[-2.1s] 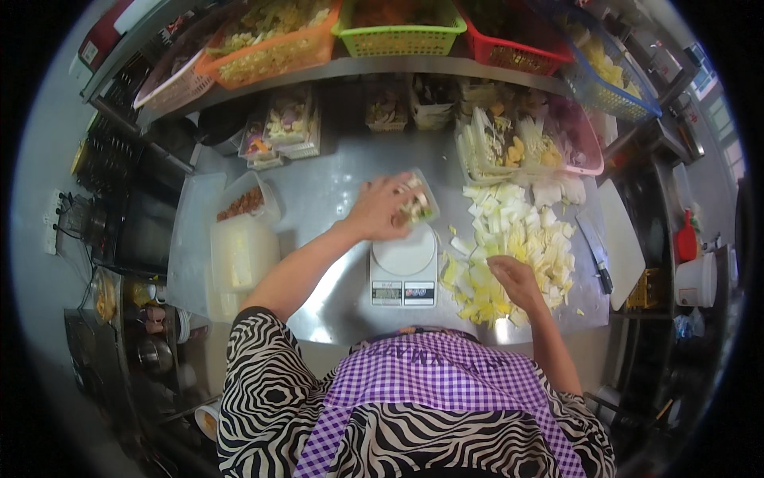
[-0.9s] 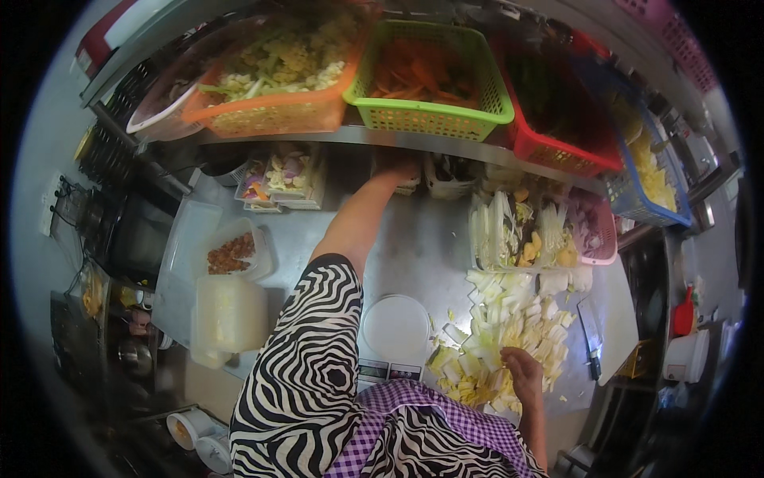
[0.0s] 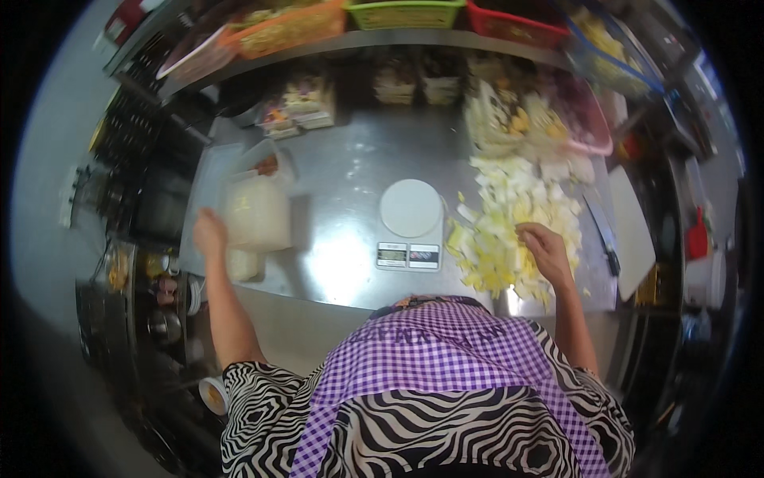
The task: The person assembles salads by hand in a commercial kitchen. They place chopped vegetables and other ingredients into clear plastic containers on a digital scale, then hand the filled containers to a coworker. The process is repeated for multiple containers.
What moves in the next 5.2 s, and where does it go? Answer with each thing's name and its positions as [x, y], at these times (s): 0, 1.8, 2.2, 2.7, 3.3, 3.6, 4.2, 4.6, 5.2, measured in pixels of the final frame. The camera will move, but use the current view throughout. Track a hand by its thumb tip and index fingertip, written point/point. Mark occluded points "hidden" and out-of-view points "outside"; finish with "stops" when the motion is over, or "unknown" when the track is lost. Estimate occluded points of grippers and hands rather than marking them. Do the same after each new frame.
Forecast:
handful of chopped cabbage: hidden [461, 182] [403, 203] [409, 207] stops
left hand: [212, 215]/[208, 214] [456, 200]/[460, 168] [387, 205]/[376, 170] [379, 192]/[378, 180] [373, 179]/[375, 176] [392, 176]/[388, 162] [346, 217]/[343, 211] [339, 220]/[342, 220] [341, 217]/[344, 217]
right hand: [525, 236]/[519, 230] [473, 195]/[468, 168] [441, 193]/[437, 183] [446, 254]/[445, 243] [468, 270]/[463, 257] [487, 236]/[485, 230] [471, 108]/[468, 90] [499, 34]/[510, 31] [525, 4]/outside

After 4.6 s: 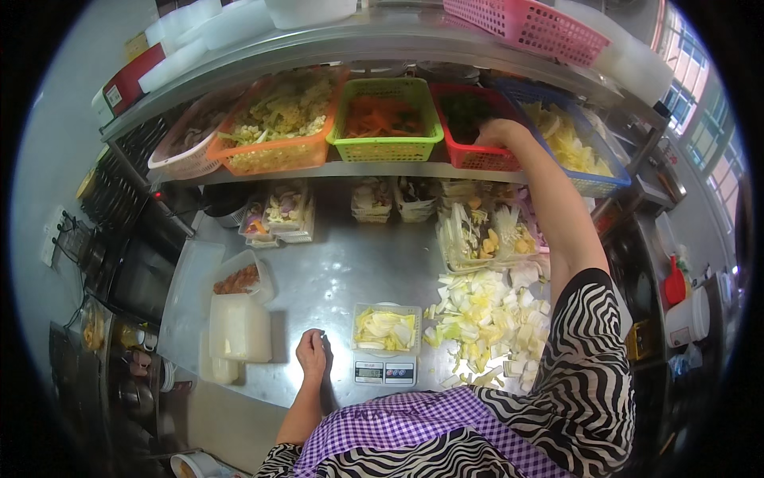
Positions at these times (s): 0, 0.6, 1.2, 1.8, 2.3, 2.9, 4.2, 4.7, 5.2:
green pepper pieces: hidden [493, 125] [393, 322] stops
carrot slices: hidden hidden hidden hidden [389, 107] [369, 321] [377, 339] stops
carrot strip: hidden hidden hidden hidden hidden hidden [391, 114] [374, 279] [377, 340]
handful of cauliflower florets: hidden hidden hidden hidden hidden hidden hidden [272, 125] [244, 114]
left hand: [315, 335]/[318, 334] [318, 332]/[320, 331] [323, 334]/[325, 331] [326, 338]/[328, 336] [327, 338]/[328, 336] [323, 336]/[325, 333] [216, 150]/[218, 141] [280, 124]/[282, 93] [241, 106]/[238, 95]
right hand: [469, 153]/[479, 146] [496, 123]/[492, 111] [405, 248]/[398, 233] [391, 144]/[403, 127] [396, 93]/[399, 95] [381, 308]/[385, 302] [391, 125]/[380, 108] [392, 273]/[387, 260] [406, 318]/[402, 302]

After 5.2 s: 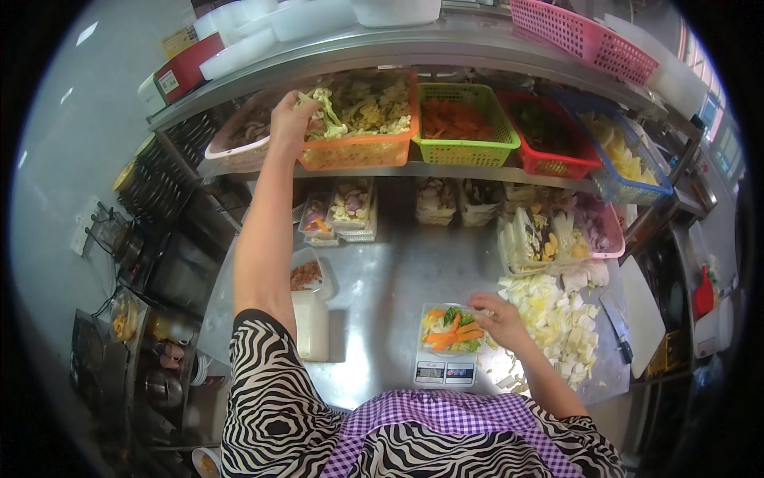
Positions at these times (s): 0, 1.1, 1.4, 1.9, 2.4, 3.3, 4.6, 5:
handful of cauliflower florets: [319, 109] [449, 325] [446, 318] [453, 322] [448, 328] [448, 328] hidden hidden
mushroom slices: hidden hidden hidden hidden hidden [234, 128] [465, 332] [465, 333]
left hand: [316, 101]/[312, 90] [439, 340]/[437, 329] [440, 345]/[437, 335] [439, 344]/[438, 337] [279, 130]/[273, 125] [248, 126]/[249, 122] [449, 337]/[454, 316] [462, 348]/[471, 321]
right hand: [474, 318]/[470, 303] [466, 335]/[464, 331] [463, 326]/[459, 319] [469, 320]/[464, 315] [510, 319]/[504, 314] [510, 348]/[507, 342] [502, 352]/[505, 345] [534, 304]/[532, 298]

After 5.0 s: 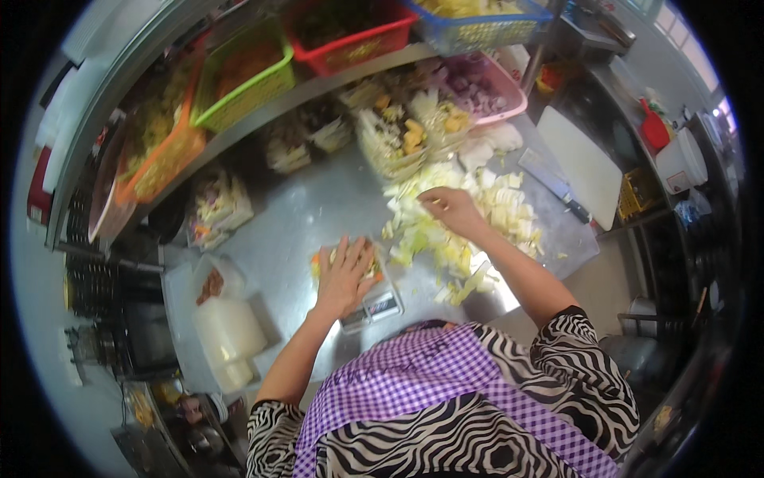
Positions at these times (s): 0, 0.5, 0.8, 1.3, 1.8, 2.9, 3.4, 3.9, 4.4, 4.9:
red onion pieces: hidden hidden [486, 104] [495, 100] [339, 262] [342, 269] [342, 269] [342, 269] hidden hidden
purple onion chunk: hidden hidden hidden hidden [328, 245] [317, 273] [317, 273] [317, 273] [357, 268] [474, 254]
left hand: [371, 278]/[366, 247] [349, 275]/[340, 255] [325, 279]/[319, 266] [309, 291]/[301, 278] [352, 280]/[311, 250] [316, 268]/[308, 250] [329, 263]/[325, 252] [312, 257]/[309, 249] [352, 276]/[339, 261] [341, 263]/[331, 226]
right hand: [427, 202]/[425, 196] [466, 125]/[474, 113] [474, 112]/[480, 108] [485, 91]/[480, 89] [328, 252]/[328, 246] [346, 235]/[341, 232] [355, 256]/[349, 250] [363, 256]/[358, 251] [364, 249]/[352, 257] [480, 234]/[467, 234]

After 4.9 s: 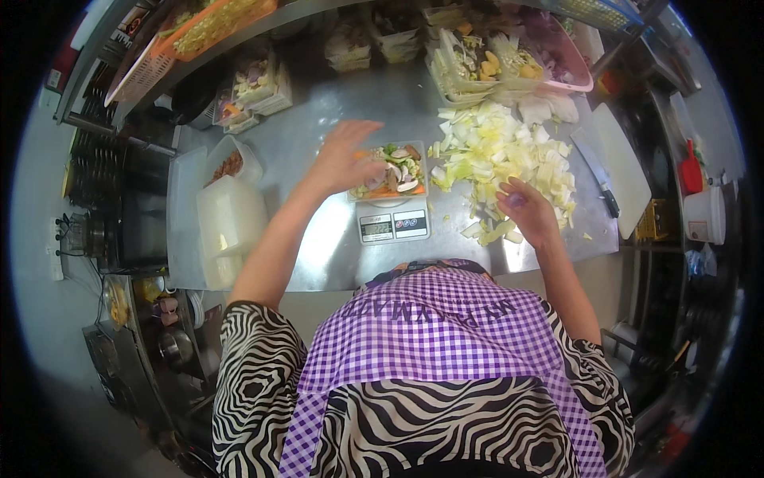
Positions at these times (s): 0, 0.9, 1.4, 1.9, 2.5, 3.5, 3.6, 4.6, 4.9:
clear plastic salad container: [389, 171] [319, 51] [353, 46] [349, 37] stops
purple onion chunk: [514, 200] hidden hidden hidden hidden [583, 185] stops
left hand: [381, 168]/[379, 127] [346, 37]/[319, 28] [365, 28]/[340, 21] [328, 76]/[308, 56] [207, 232]/[199, 230] [356, 148]/[354, 131] [354, 147]/[351, 127] [354, 180]/[340, 151] [323, 195]/[314, 172]
right hand: [524, 183]/[510, 180] [565, 191]/[562, 184] [576, 186]/[572, 179] [588, 180]/[587, 169] [580, 167]/[578, 159] [473, 197]/[488, 161] [472, 193]/[483, 159] [404, 154]/[402, 124] [463, 173]/[458, 149]

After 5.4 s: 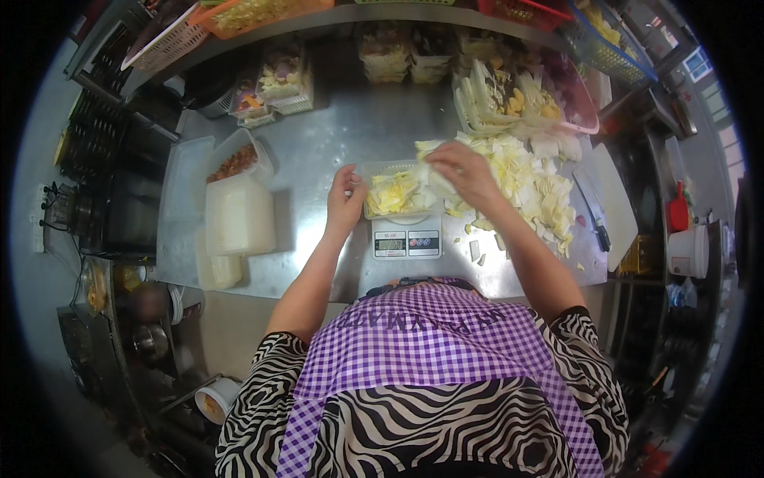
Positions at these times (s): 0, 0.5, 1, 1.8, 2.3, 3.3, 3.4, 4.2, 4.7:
small bunch of chopped cabbage: [432, 176] [414, 191] [414, 191] [414, 191] [414, 191] [414, 191] [414, 191] [414, 191] hidden
green pepper pieces: hidden hidden hidden hidden hidden hidden hidden outside [427, 186]
left hand: [364, 187]/[355, 166] [350, 185]/[342, 166] [386, 140]/[391, 124] [367, 152]/[365, 152] [379, 159]/[379, 143] [321, 205]/[321, 199] [325, 204]/[326, 198] [343, 205]/[343, 204] [342, 203]/[344, 201]
right hand: [438, 167]/[432, 157] [472, 180]/[465, 176] [470, 218]/[464, 198] [486, 204]/[483, 186] [487, 213]/[476, 204] outside outside outside [428, 193]/[424, 174]

